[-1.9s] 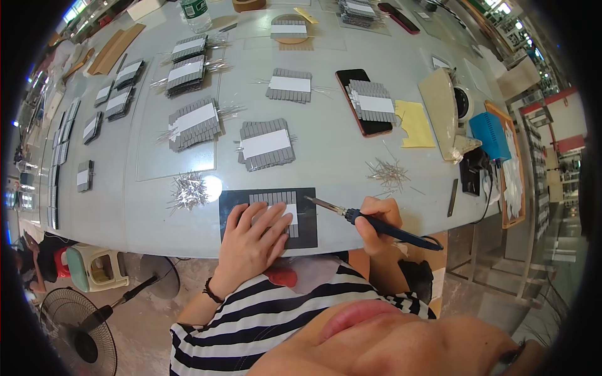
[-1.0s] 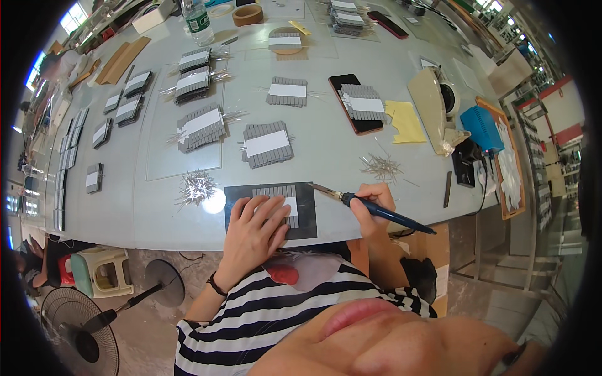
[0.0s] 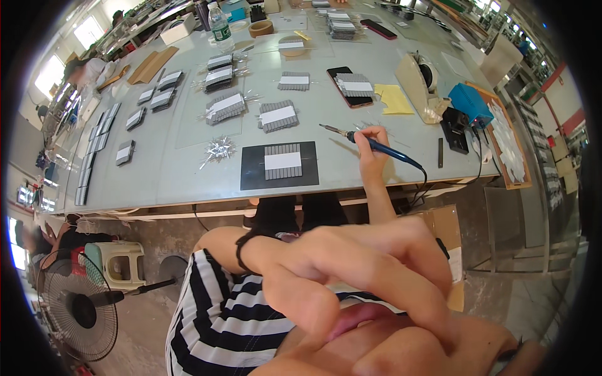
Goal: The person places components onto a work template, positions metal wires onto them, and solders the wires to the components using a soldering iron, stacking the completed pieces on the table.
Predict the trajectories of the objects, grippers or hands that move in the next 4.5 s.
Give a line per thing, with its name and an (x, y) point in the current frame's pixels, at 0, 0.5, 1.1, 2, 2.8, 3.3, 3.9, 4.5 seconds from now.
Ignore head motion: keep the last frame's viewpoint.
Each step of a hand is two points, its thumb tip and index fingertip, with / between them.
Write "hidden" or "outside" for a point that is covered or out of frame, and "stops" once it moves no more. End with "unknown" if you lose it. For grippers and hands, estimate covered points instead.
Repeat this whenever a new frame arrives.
blue-handled soldering iron: (362, 141) (360, 141) (364, 140) (370, 144) (363, 148) (361, 159) (356, 159) (355, 159)
left hand: (265, 321)/(399, 341) (374, 339)/(440, 353) (272, 252)/(368, 333) (288, 180)/(293, 167) (290, 185)/(297, 167) stops
right hand: (355, 133)/(362, 134) (350, 134)/(358, 134) (358, 133)/(365, 134) (368, 141)/(374, 135) (362, 145)/(369, 145) (362, 160)/(364, 150) (358, 158)/(362, 152) (357, 157)/(362, 153)

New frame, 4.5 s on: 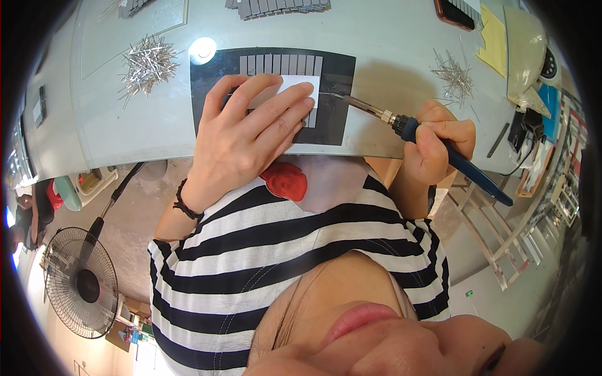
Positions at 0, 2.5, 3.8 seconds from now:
blue-handled soldering iron: (417, 133) (424, 116) (430, 142)
right hand: (421, 132)/(433, 133) (419, 91)/(436, 117) (424, 132)/(436, 136)

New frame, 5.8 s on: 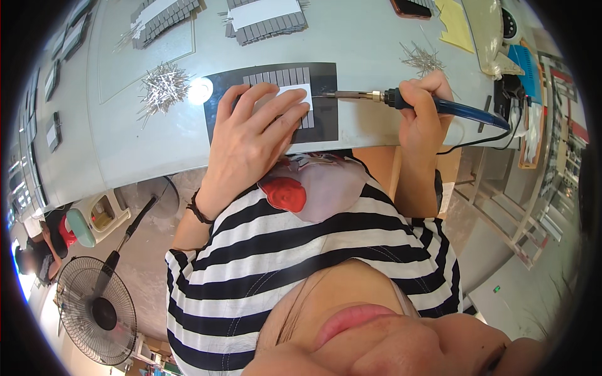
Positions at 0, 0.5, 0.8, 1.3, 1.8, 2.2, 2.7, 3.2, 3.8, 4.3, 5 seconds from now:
blue-handled soldering iron: (410, 100) (428, 105) (420, 102) (412, 103) (391, 97) (377, 98) (351, 94) (342, 102) (342, 104) (335, 104) (343, 102)
thin metal wire: hidden hidden hidden hidden (226, 95) (231, 102) (244, 102) (241, 105) stops
left hand: (287, 126)/(302, 106) (170, 114)/(171, 100) (185, 86)/(185, 80) (210, 74)/(208, 74) (224, 122)/(224, 97) (249, 146)/(228, 105) (265, 143)/(242, 102) (263, 145)/(241, 106) (264, 143)/(240, 109) unknown
right hand: (405, 84)/(419, 100) (431, 90)/(437, 105) (425, 87)/(429, 103) (414, 88)/(419, 100) (393, 85)/(400, 97) (376, 83)/(388, 94) (349, 77)/(361, 91) (339, 87)/(352, 100) (337, 94)/(351, 105) (325, 93)/(345, 104) (336, 90)/(345, 102)

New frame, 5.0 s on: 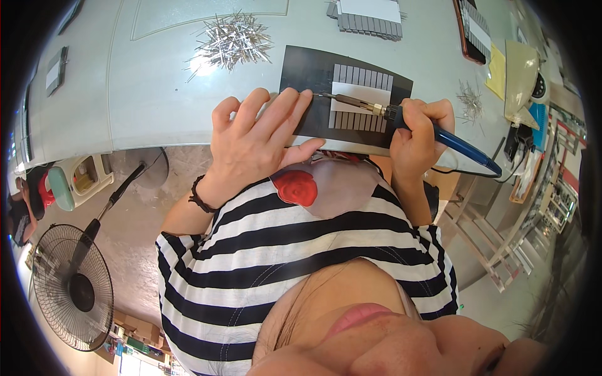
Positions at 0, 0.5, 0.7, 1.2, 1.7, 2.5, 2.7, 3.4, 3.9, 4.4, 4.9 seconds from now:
blue-handled soldering iron: (407, 118) (403, 121) (403, 121) (406, 110) (402, 100) (404, 101) (406, 101) (410, 107) (407, 105) (404, 115) (418, 109)
right hand: (405, 106)/(408, 119) (400, 109)/(411, 125) (401, 107)/(411, 124) (398, 92)/(413, 108) (393, 81)/(411, 101) (396, 83)/(414, 100) (399, 81)/(417, 99) (406, 87)/(421, 103) (404, 87)/(419, 103) (393, 93)/(410, 111) (415, 91)/(428, 109)

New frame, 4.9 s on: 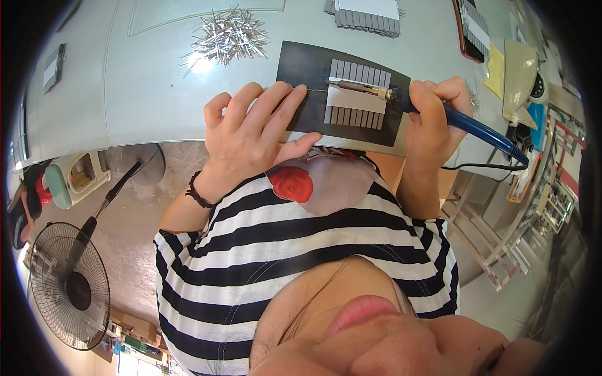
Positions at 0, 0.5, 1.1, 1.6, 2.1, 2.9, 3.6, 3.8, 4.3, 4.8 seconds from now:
blue-handled soldering iron: (414, 102) (472, 121) (465, 140) (459, 135) (461, 137) (482, 143) (412, 120) (415, 116) (430, 97) (459, 121)
gray slatted component with white strip: (357, 94) (357, 94) (338, 124) outside outside outside stops
gray slatted component with white strip: (367, 7) (367, 7) (367, 7) (367, 7) (367, 7) (372, 3) (342, 92) stops
left hand: (315, 131)/(298, 90) (307, 135)/(305, 117) (317, 147)/(340, 123) outside outside (351, 24)/(371, 17) (339, 130)/(352, 109) (340, 126)/(359, 112) stops
right hand: (411, 85)/(424, 103) (471, 142)/(473, 118) (448, 147)/(451, 131) (444, 137)/(446, 127) (446, 145)/(446, 130) (447, 124)/(466, 131) (385, 127)/(399, 122) (389, 120)/(399, 115) (394, 104)/(407, 97) (447, 146)/(459, 109)

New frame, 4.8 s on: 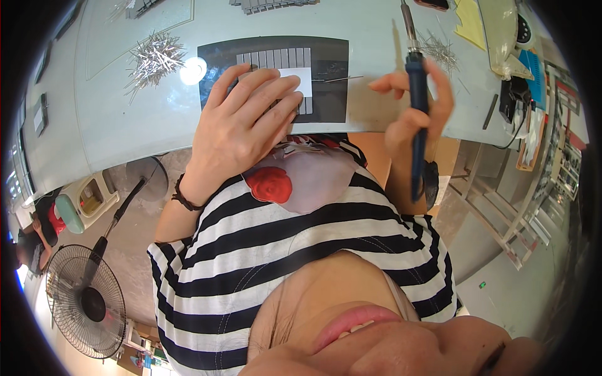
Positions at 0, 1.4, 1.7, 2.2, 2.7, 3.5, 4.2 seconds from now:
blue-handled soldering iron: (417, 75) (406, 103) (404, 106) (405, 112) (411, 110) (405, 104) (404, 102)
right hand: (405, 109)/(417, 62) (401, 93)/(415, 100) (404, 97)/(415, 104) (406, 101)/(415, 111) (414, 99)/(422, 107) (407, 92)/(416, 103) (404, 89)/(417, 101)

